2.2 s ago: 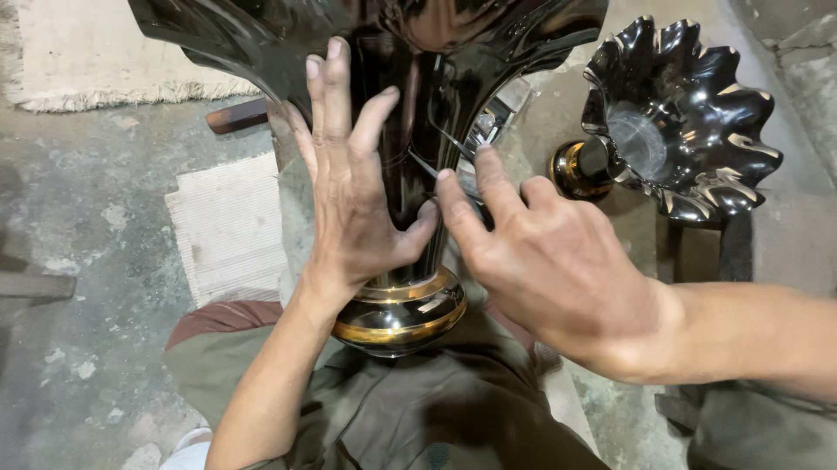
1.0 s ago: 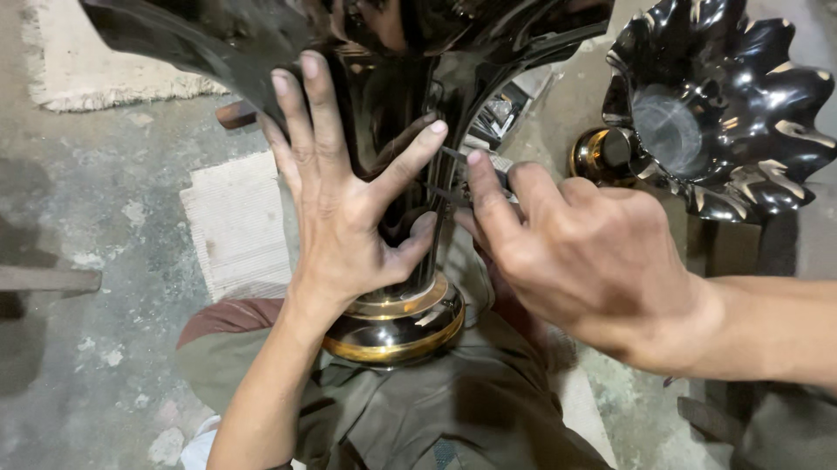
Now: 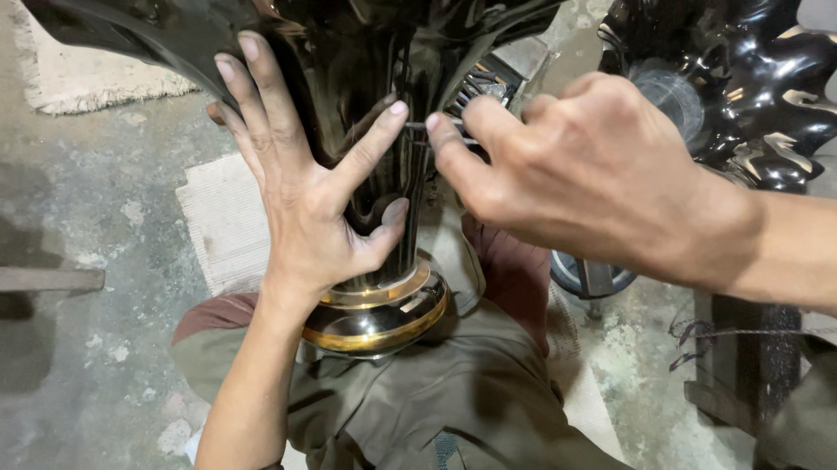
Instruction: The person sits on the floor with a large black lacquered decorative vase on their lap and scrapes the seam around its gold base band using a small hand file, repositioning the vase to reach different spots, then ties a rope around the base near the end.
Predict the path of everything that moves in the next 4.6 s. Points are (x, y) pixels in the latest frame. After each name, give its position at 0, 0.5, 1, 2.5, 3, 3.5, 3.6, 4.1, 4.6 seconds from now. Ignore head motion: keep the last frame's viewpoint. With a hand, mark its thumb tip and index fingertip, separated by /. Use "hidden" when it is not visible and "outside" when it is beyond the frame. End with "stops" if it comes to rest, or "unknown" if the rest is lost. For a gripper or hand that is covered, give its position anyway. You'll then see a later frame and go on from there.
large black lacquered vase with gold base band: (366, 137) (371, 140) (351, 146) stops
dark two-pronged metal hand tool: (451, 137) (511, 186) (512, 291) (544, 306) (488, 403) (503, 446) (493, 423) (494, 385) (488, 386)
left hand: (406, 204)/(404, 111) (405, 212)/(309, 95) (386, 321)/(377, 257) (374, 362)/(340, 325) (450, 432)/(457, 396) (480, 466)/(478, 437) (485, 439)/(478, 411) (472, 412)/(464, 390) (477, 408)/(473, 367)
right hand: (490, 145)/(451, 111) (523, 204)/(530, 145) (494, 296)/(513, 267) (560, 294)/(535, 284) (527, 395)/(501, 332) (523, 441)/(506, 398) (513, 420)/(500, 381) (494, 392)/(478, 385) (494, 382)/(476, 373)

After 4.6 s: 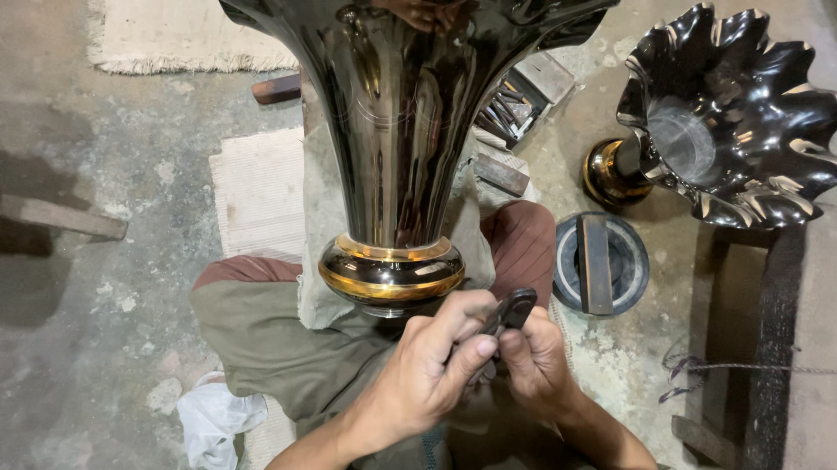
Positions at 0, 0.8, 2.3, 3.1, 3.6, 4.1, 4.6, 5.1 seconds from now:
dark two-pronged metal hand tool: (507, 320) (507, 319) (574, 338) (570, 346) stops
left hand: (494, 339)/(493, 308) (500, 338)/(512, 298) (346, 266)/(337, 196) (367, 301)/(336, 244) (375, 299)/(347, 258) (382, 308)/(338, 272) (409, 342)/(349, 315) (442, 339)/(430, 328)
right hand: (505, 336)/(487, 334) (505, 334)/(490, 346) (571, 328)/(583, 333) (460, 248)/(457, 226) (489, 231)/(451, 222) (451, 286)/(434, 282) (459, 227)/(454, 206) (511, 289)/(498, 281)

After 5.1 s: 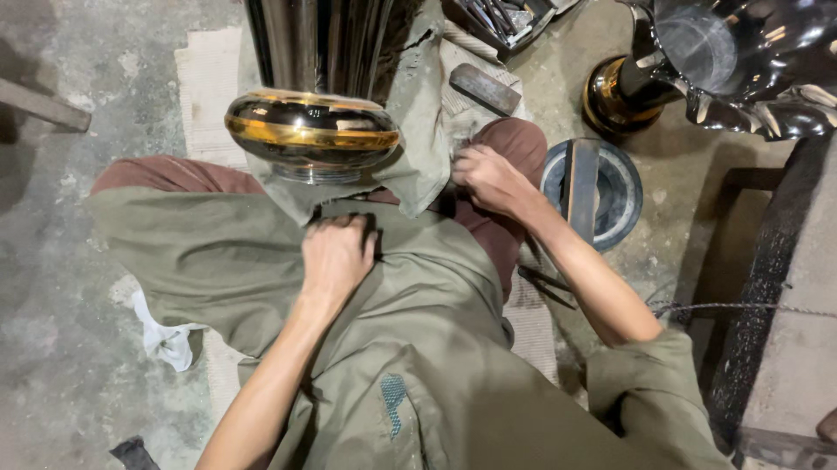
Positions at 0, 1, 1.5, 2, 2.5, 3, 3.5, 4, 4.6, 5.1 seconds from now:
knotted beige rope: hidden (382, 255) (353, 289) (313, 154) (276, 168) (275, 205) (290, 71) (326, 116) (326, 99) (329, 97)
long dark wooden stick: hidden hidden (194, 370) (298, 333) (299, 317) stops
left hand: (374, 228)/(363, 216) (362, 181)/(363, 160) (111, 414)/(98, 368) (286, 255)/(274, 233) (230, 173)/(212, 158) (172, 182)/(186, 177) (182, 24)/(169, 26) (214, 102)/(216, 89) (214, 2)/outside outside
right hand: (457, 181)/(442, 171) (418, 266)/(392, 254) (406, 277)/(378, 278) (338, 161)/(320, 150) (312, 167)/(295, 150) (375, 206)/(375, 190) (428, 132)/(414, 119) (415, 63)/(414, 44) (428, 21)/outside (463, 34)/(451, 8)

